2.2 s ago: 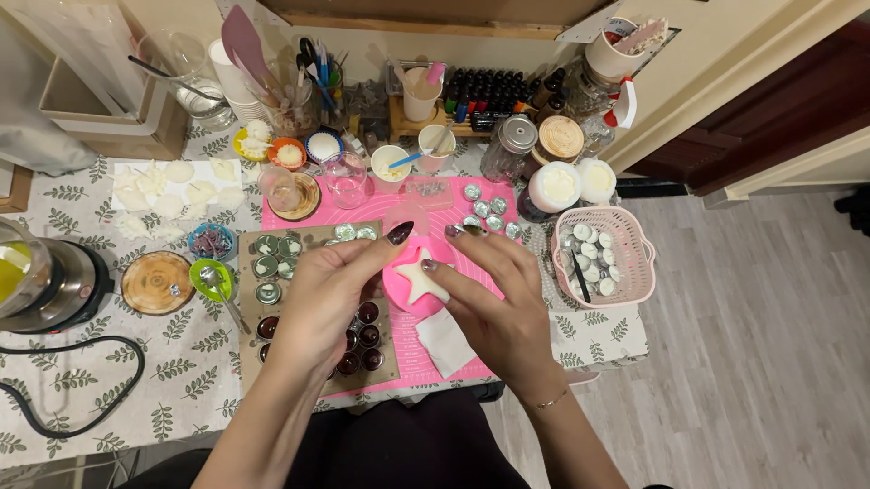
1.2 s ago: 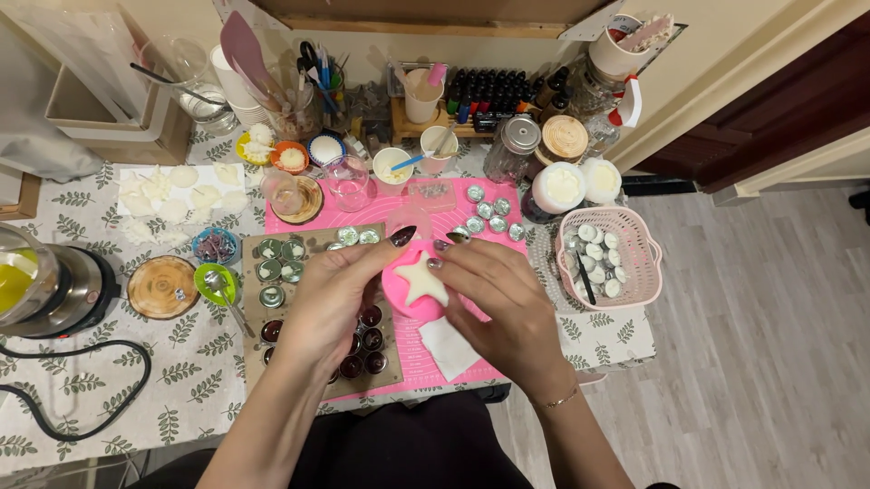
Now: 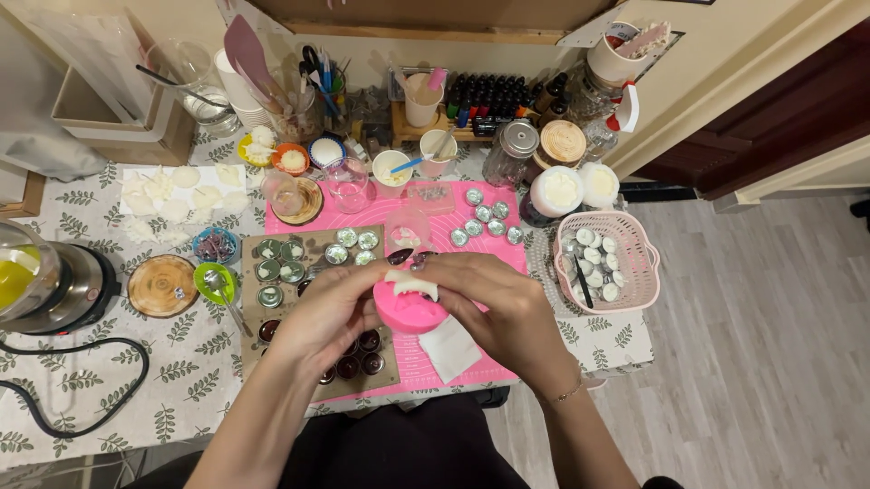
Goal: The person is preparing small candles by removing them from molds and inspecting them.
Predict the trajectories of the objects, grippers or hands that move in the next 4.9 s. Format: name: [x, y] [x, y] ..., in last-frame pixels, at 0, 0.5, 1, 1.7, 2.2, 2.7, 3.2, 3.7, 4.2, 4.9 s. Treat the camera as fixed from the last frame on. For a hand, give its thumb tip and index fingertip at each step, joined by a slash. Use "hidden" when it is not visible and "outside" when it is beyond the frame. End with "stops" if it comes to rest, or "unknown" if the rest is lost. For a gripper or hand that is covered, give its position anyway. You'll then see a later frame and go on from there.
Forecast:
pink starfish silicone mold: [411, 302] [414, 287] [374, 275] [342, 283] [143, 320] [125, 340] [94, 330] [91, 247] [136, 239] [274, 254]
white wax starfish: [412, 284] [478, 237] [459, 249] [398, 231] [240, 182] [222, 166] hidden hidden hidden hidden
left hand: [384, 267]/[399, 281] [386, 269]/[396, 281] [338, 257]/[352, 263] [304, 270]/[320, 278] [82, 335]/[109, 335] [68, 332]/[108, 328] [32, 318]/[79, 313] [35, 260]/[75, 252] [86, 255]/[122, 235] [237, 257]/[261, 245]
right hand: [435, 292]/[424, 268] [495, 252]/[472, 238] [484, 258]/[454, 255] [421, 243]/[400, 223] [239, 179]/[241, 178] [219, 161]/[224, 158] [211, 152]/[215, 151] [107, 256]/[112, 237] [160, 249]/[157, 222] [299, 289]/[256, 253]

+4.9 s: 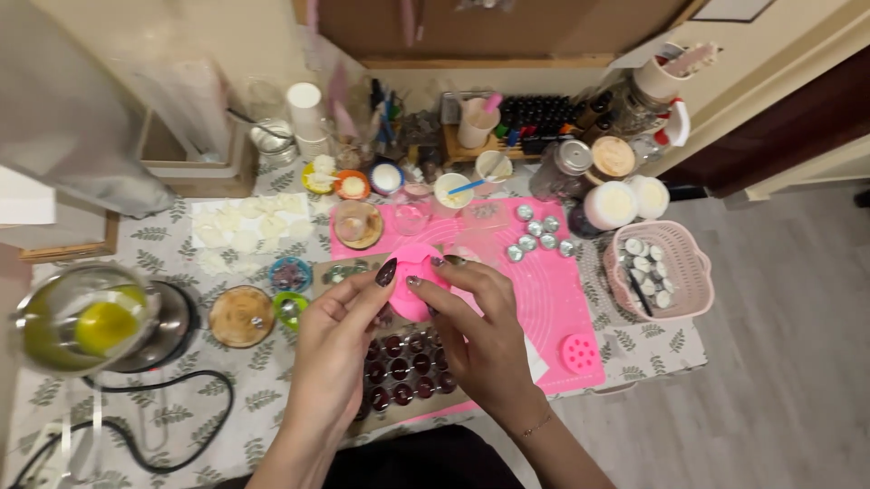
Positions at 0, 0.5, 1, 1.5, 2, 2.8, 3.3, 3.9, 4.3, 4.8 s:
pink starfish silicone mold: [416, 281] [539, 293] [542, 322] [498, 316] [439, 301] [485, 290] [498, 311] [499, 311] [501, 307] [421, 307]
left hand: [381, 286]/[393, 272] [501, 291]/[508, 286] [505, 318]/[510, 320] [477, 323]/[480, 325] [414, 316]/[425, 314] [470, 296]/[460, 284] [463, 297]/[475, 287] [467, 294]/[481, 296] [481, 295]/[486, 290] [405, 302]/[407, 299]
right hand: [440, 313]/[417, 284] [564, 313]/[558, 292] [571, 334]/[558, 322] [535, 305]/[531, 294] [485, 255]/[481, 250] [519, 292]/[505, 263] [530, 310]/[530, 272] [529, 314]/[529, 277] [525, 308]/[524, 275] [493, 255]/[487, 249]

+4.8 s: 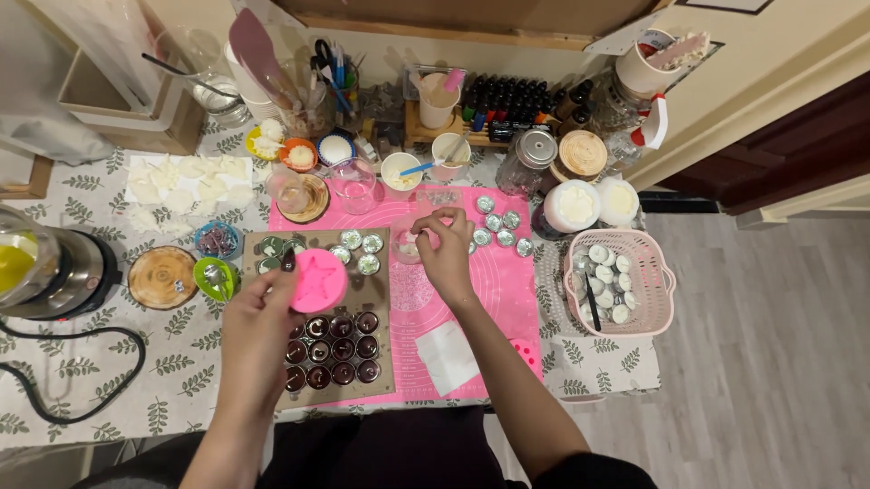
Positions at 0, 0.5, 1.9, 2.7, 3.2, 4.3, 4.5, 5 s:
pink starfish silicone mold: [315, 281] [311, 304] [419, 299] [432, 292] [451, 302] [398, 333] [445, 316] [461, 291]
left hand: [293, 273]/[304, 271] [290, 293]/[305, 288] [387, 283]/[395, 284] [396, 276]/[404, 275] [413, 282]/[417, 285] [369, 325]/[367, 317] [395, 307]/[385, 300] [421, 333]/[410, 312]
right hand: [422, 238]/[416, 231] [416, 233]/[414, 214] [420, 303]/[419, 258] [425, 296]/[420, 259] [435, 304]/[436, 268] [410, 328]/[399, 310] [452, 313]/[448, 298] [462, 289]/[462, 280]

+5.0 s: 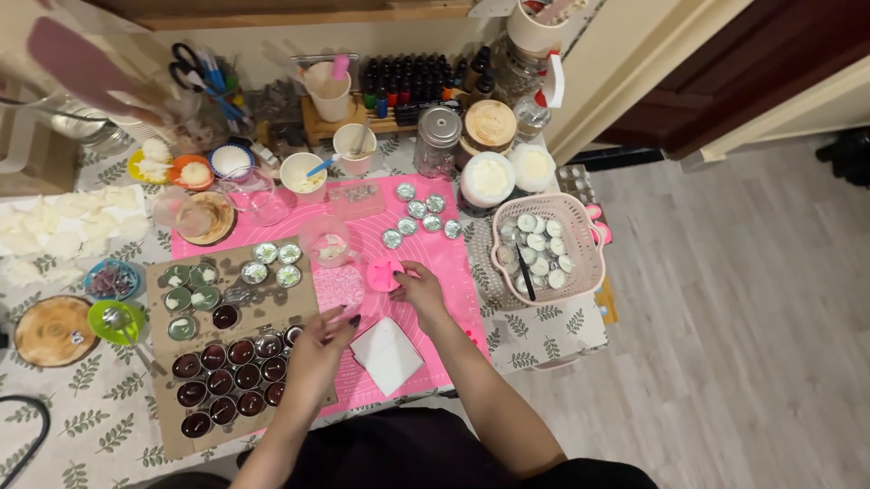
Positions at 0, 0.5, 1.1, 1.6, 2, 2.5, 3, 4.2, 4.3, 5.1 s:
pink starfish silicone mold: [385, 276] [468, 306] [502, 349] [450, 283] [441, 233] stops
round pink mold with small holes: [457, 347] [462, 350] [458, 328] [430, 260] [441, 243] stops
large oval pink mold with wax: hidden hidden [586, 230] [586, 230] [586, 230] [586, 230] [586, 230] [583, 220] [584, 218] [602, 221]
small pink mold with wax star: hidden hidden hidden [568, 212] [568, 212] [568, 212] [568, 212] [566, 203] [565, 203] [580, 195]
small oval pink mold with wax: hidden hidden hidden hidden hidden [534, 240] [534, 240] hidden hidden [572, 195]
left hand: [349, 327]/[339, 307] [459, 372]/[452, 324] [477, 351]/[459, 285] [445, 295]/[418, 234] [387, 337]/[360, 289] [536, 321]/[536, 274] [504, 268]/[487, 258] [559, 220]/[549, 197] [559, 223]/[546, 198] [570, 209]/[555, 187]
right hand: [397, 273]/[398, 264] [487, 304]/[480, 294] [521, 359]/[516, 348] [469, 293]/[471, 287] [455, 280]/[462, 282] [607, 337]/[613, 329] [536, 256]/[550, 239] [562, 239]/[577, 217] [564, 239]/[577, 218] [583, 232]/[605, 215]

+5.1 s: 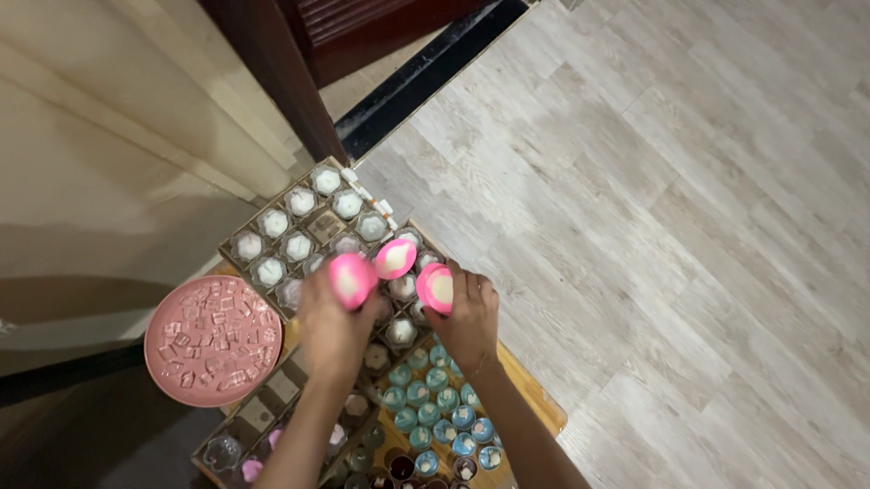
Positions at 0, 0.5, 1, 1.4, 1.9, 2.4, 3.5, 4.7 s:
oval pink mold with spiky wax shape: [396, 258] [386, 257] [362, 319] outside hidden hidden outside hidden
small pink mold with wax shell: hidden [463, 303] [501, 449] outside hidden outside outside outside
large oval pink mold with wax: [430, 308] [454, 299] [489, 444] outside outside outside outside outside
round pink mold with wax: [438, 288] [444, 295] [478, 430] outside outside outside outside outside
small pink mold with wax star: [355, 283] [361, 300] [368, 322] outside hidden hidden hidden hidden
small oval pink mold with wax: [347, 280] [348, 298] [351, 321] outside hidden hidden hidden hidden
left hand: [370, 293]/[320, 263] [398, 281]/[376, 230] [389, 332]/[333, 295] outside unknown
right hand: [428, 309]/[451, 259] [437, 319]/[469, 278] [468, 461]/[521, 408] outside outside outside outside unknown

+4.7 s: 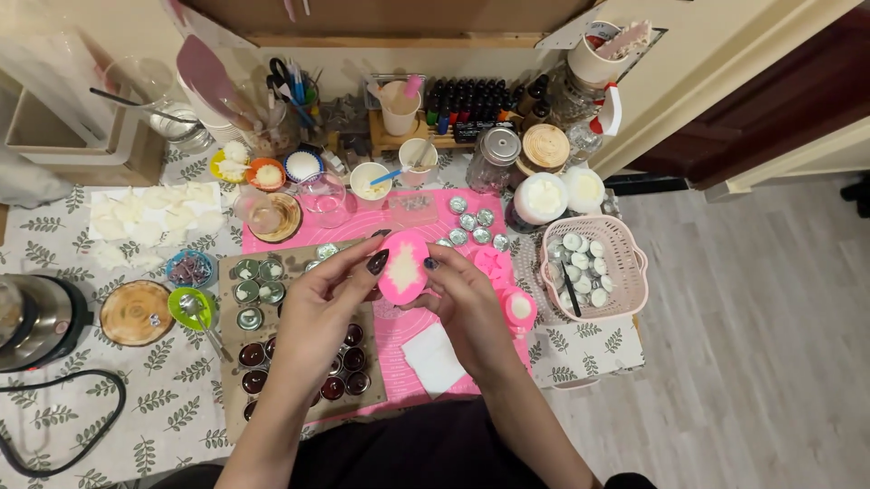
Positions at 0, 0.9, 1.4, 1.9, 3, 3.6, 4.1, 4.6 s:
oval pink mold with spiky wax shape: [402, 268] [423, 246] [400, 247] [391, 253] [317, 262] [324, 254] [365, 256] [395, 260]
small blue-handled spatula: [385, 177] [385, 177] [385, 177] [385, 177] [385, 177] [396, 186] [455, 236] [444, 266]
left hand: [372, 269]/[380, 242] [391, 245]/[392, 209] [361, 238]/[365, 211] [353, 246]/[356, 217] [295, 259]/[326, 254] [290, 254]/[322, 246] [335, 250]/[361, 243] [371, 256]/[391, 252]
right hand: [434, 270]/[418, 250] [466, 239]/[440, 219] [442, 237]/[420, 220] [425, 245]/[405, 224] [388, 238]/[383, 232] [390, 187]/[388, 187] [467, 225]/[455, 218] [449, 251]/[436, 250]

